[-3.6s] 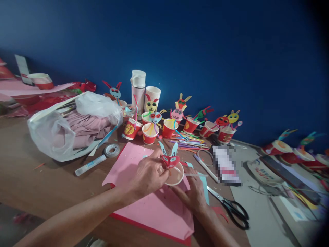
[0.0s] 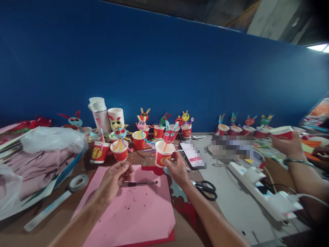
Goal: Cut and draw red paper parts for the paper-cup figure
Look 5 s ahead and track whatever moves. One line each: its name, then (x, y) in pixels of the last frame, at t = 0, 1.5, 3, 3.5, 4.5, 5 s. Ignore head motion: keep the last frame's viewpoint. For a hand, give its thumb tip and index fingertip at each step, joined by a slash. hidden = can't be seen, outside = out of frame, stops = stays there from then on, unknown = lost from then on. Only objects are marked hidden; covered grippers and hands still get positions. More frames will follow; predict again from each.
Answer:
paper cup figure with red face and blue ears: (164, 154) (181, 146) (176, 148) stops
black pen: (140, 183) (140, 183) (140, 183) (140, 183) (137, 170) (137, 171)
left hand: (131, 165)/(129, 168) (122, 168)/(123, 182) (123, 167)/(123, 181) (103, 162)/(108, 168) (125, 174)/(127, 172) (128, 182)/(132, 176)
right hand: (165, 159)/(168, 153) (180, 150)/(184, 147) (178, 153)/(180, 151) (152, 173)/(151, 174) (148, 177)/(147, 172) (151, 172)/(148, 172)

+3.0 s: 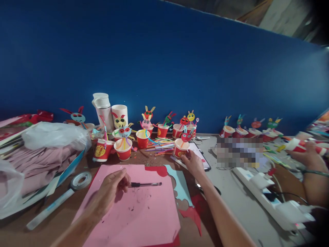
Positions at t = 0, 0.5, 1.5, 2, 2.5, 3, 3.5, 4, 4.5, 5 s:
black pen: (145, 185) (145, 185) (144, 175) (146, 176) (146, 176) (150, 177) (149, 178) (150, 183) (152, 183) (154, 183)
left hand: (128, 168)/(128, 182) (108, 162)/(113, 169) (130, 175)/(131, 173) (133, 184)/(136, 177) (132, 182)/(136, 177) (134, 184)/(136, 189) (131, 178)/(138, 192) (137, 190)/(140, 192) (139, 197)/(141, 199) (138, 196)/(139, 199)
right hand: (183, 155)/(185, 153) (157, 175)/(155, 175) (154, 179)/(152, 174) (156, 174)/(153, 174) (156, 174)/(153, 173) (156, 174)/(152, 176) (155, 176)/(152, 176) (151, 182)/(147, 184) (147, 190)/(144, 189) (149, 186)/(146, 189)

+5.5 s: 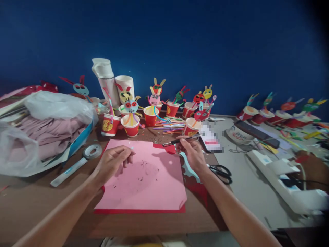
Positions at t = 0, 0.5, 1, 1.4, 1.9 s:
black pen: (180, 141) (181, 145) (182, 139) (182, 137) (158, 154)
pink paper sheet: (141, 177) (141, 177) (137, 169) (132, 156) (90, 146)
left hand: (130, 151)/(133, 156) (145, 212)/(153, 174) (143, 187)/(149, 184) (119, 171)/(118, 182) (87, 174)/(88, 193)
right hand: (181, 139)/(177, 140) (178, 142)/(175, 150) (178, 142)/(174, 146) (179, 143)/(177, 146) (161, 164)/(163, 159)

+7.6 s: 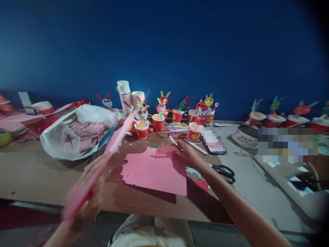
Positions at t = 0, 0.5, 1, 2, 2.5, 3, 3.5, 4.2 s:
black pen: (175, 143) (191, 139) (205, 163) (212, 155) (211, 156) (175, 145) (177, 144) (191, 126)
pink paper sheet: hidden (147, 170) (144, 163) stops
large jagged red paper scrap: (200, 185) (200, 185) (200, 185) (200, 185) (206, 188) (159, 155) (158, 160) (156, 161)
small curved red paper scrap: hidden (209, 177) (209, 177) (202, 159) (202, 157) (172, 148) hidden hidden
right hand: (177, 151)/(173, 145) (194, 146)/(194, 146) (207, 167)/(205, 167) (207, 160)/(205, 158) (207, 159)/(204, 158) (175, 150)/(175, 150) (176, 144)/(175, 146) (186, 127)/(189, 134)

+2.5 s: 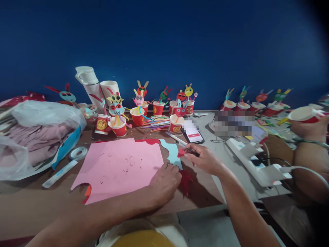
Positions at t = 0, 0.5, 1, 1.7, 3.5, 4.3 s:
black pen: (189, 151) (155, 143) (159, 141) (169, 122) (150, 151) (154, 151)
large jagged red paper scrap: (186, 180) (137, 155) (137, 157) (140, 159) stops
small curved red paper scrap: (181, 152) (152, 146) hidden hidden hidden hidden
left hand: (176, 183)/(177, 183) (130, 157)/(132, 159) (123, 159)/(128, 157) (193, 235)/(195, 201) (125, 152)/(129, 150) (180, 128)/(175, 120)
right hand: (186, 154)/(183, 153) (155, 148)/(155, 148) (156, 141)/(155, 142) (164, 124)/(167, 131) (160, 146)/(160, 147) (152, 153)/(156, 149)

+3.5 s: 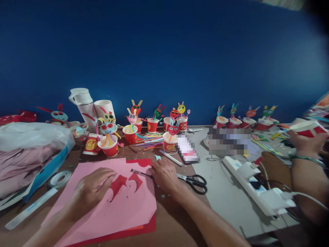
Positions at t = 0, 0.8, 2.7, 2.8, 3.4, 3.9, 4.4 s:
paper cup figure with red face and blue ears: (170, 141) (171, 140) (158, 143) (158, 143) (158, 144) (158, 144) (155, 142)
black pen: (142, 174) (147, 173) (146, 174) (146, 175) (140, 174) (150, 177) (150, 177)
left hand: (112, 179)/(117, 176) (174, 148)/(169, 138) (162, 148)/(157, 143) unknown
right hand: (153, 168)/(153, 169) (144, 176)/(148, 172) (144, 177)/(147, 174) (144, 177)/(147, 174) (145, 177)/(146, 177) (156, 161)/(158, 160) (154, 150)/(159, 143)

